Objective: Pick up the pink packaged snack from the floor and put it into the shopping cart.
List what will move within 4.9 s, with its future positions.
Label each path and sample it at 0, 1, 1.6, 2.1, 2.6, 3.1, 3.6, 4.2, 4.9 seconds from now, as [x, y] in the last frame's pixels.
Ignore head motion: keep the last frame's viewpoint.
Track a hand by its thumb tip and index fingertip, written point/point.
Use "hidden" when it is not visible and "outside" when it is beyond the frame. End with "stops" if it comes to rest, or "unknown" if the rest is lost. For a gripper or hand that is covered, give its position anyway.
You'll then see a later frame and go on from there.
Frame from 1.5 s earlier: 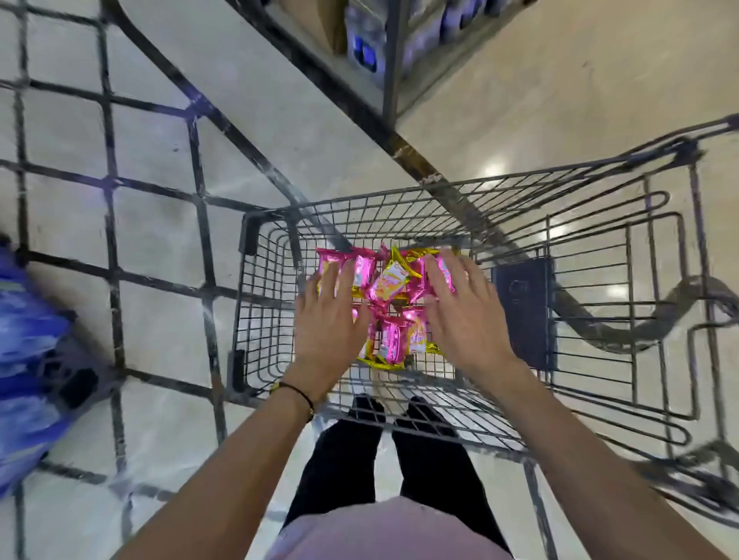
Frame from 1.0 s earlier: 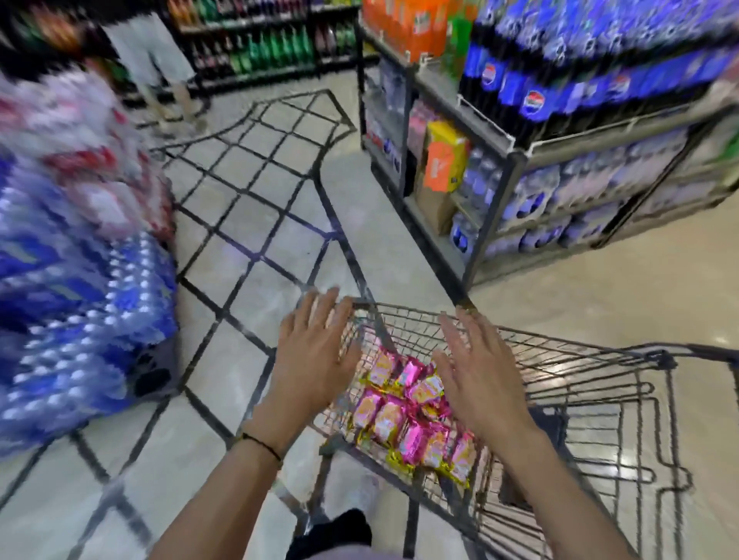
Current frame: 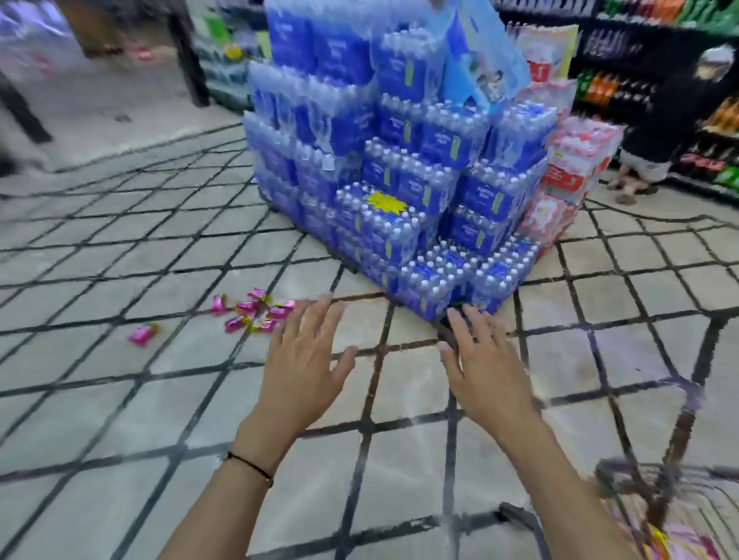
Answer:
pink and gold snack packet: [236, 323] [236, 323] [236, 323] [236, 323] [236, 323] [231, 315] [204, 247] [169, 164] [177, 120]
pink and gold snack packet: [264, 326] [264, 326] [264, 326] [264, 326] [264, 326] [259, 320] [245, 253] [218, 174] [218, 144]
left hand: [351, 349]/[338, 310] [155, 236]/[145, 231] [144, 226]/[145, 222] [189, 259]/[192, 252] [231, 323]/[237, 308] [228, 322]/[234, 310] [209, 253]/[207, 241] [170, 170]/[171, 157] [179, 129]/[183, 108]
right hand: [445, 341]/[455, 312] [217, 228]/[220, 219] [202, 230]/[203, 220] [233, 265]/[232, 258] [250, 328]/[247, 314] [253, 323]/[255, 314] [236, 251]/[245, 243] [206, 171]/[219, 163] [202, 140]/[220, 129]

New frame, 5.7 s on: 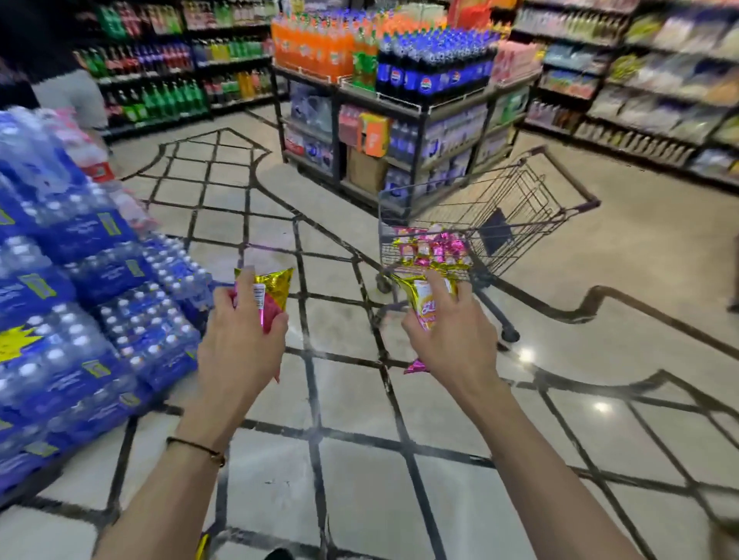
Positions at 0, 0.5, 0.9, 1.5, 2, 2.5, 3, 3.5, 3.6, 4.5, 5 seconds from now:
pink and gold snack packet: [264, 300] [425, 184] [463, 145] [452, 156] [427, 197] [415, 230] [414, 235] [414, 235] [414, 235] hidden hidden
pink and gold snack packet: [425, 300] [507, 240] [525, 205] [490, 189] [466, 225] [453, 260] [458, 262] [458, 262] [458, 262] hidden hidden
left hand: [281, 312]/[248, 267] [426, 204]/[411, 172] [465, 163]/[454, 138] [456, 164]/[442, 153] [435, 199]/[422, 192] [423, 229]/[412, 221] [428, 211]/[419, 207] [441, 166]/[431, 165] [443, 163]/[432, 161] [423, 238]/[402, 248] [427, 437]/[407, 473]
right hand: [410, 311]/[429, 272] [496, 234]/[513, 212] [516, 193]/[531, 181] [489, 174]/[494, 170] [462, 209]/[469, 207] [449, 244]/[454, 241] [462, 217]/[463, 218] [467, 166]/[465, 167] [468, 158]/[465, 158] [409, 198]/[389, 202] [370, 349]/[345, 356]

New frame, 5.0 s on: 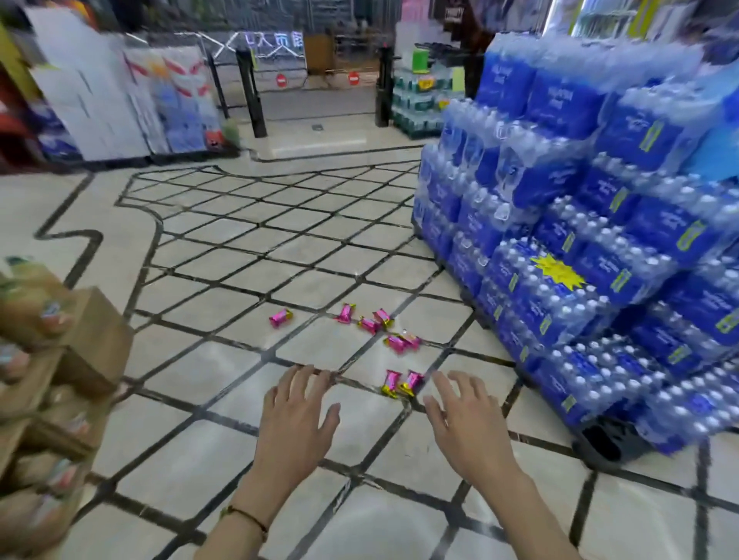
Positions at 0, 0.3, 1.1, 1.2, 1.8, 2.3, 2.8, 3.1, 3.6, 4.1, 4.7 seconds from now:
pink and gold snack packet: [368, 324] [368, 324] [368, 324] [368, 324] [368, 324] [367, 324] [364, 322] [347, 314] [333, 271] [338, 181] [355, 135]
pink and gold snack packet: [281, 318] [281, 318] [281, 318] [281, 318] [281, 318] [281, 318] [284, 315] [288, 313] [285, 268] [288, 175] [303, 114]
left hand: [334, 408]/[325, 383] [328, 350]/[319, 337] [303, 254]/[300, 254] [301, 249]/[300, 250] [314, 272]/[313, 273] [302, 316]/[306, 310] [285, 322]/[288, 310] [288, 318]/[291, 309] [289, 273]/[286, 262] [292, 181]/[289, 169] [309, 125]/[311, 108]
right hand: [430, 402]/[436, 385] [396, 334]/[400, 326] [356, 259]/[358, 255] [354, 258]/[356, 255] [356, 296]/[356, 293] [365, 329]/[361, 319] [357, 325]/[359, 315] [340, 317]/[343, 307] [326, 272]/[330, 264] [330, 180]/[336, 171] [340, 134]/[352, 119]

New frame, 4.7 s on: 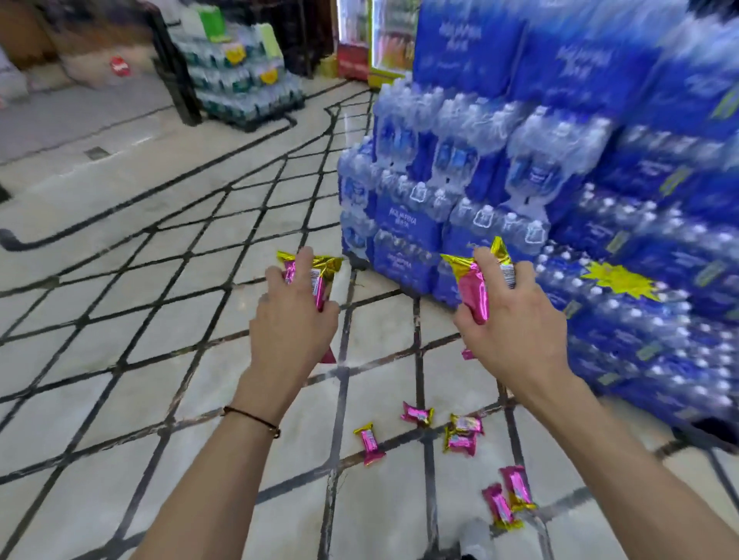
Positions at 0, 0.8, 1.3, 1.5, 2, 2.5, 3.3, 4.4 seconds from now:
pink and gold snack packet: [483, 283] hidden hidden hidden hidden hidden outside outside
pink and gold snack packet: [308, 281] hidden hidden hidden hidden hidden outside outside

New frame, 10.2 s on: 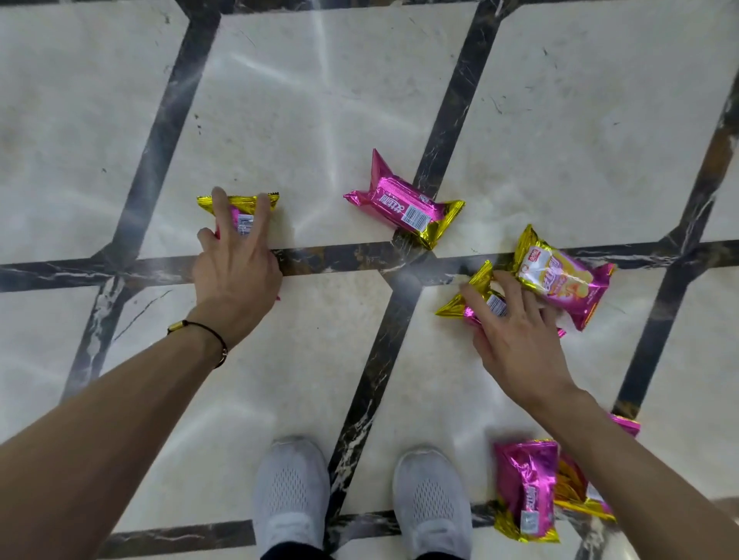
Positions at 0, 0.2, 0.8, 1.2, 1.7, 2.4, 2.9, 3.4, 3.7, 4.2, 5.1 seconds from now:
pink and gold snack packet: [491, 305] [516, 310] hidden hidden hidden hidden hidden hidden hidden hidden hidden
left hand: [262, 253]/[259, 198] [272, 265]/[269, 196] unknown
right hand: [482, 331]/[471, 288] [496, 331]/[495, 285] unknown

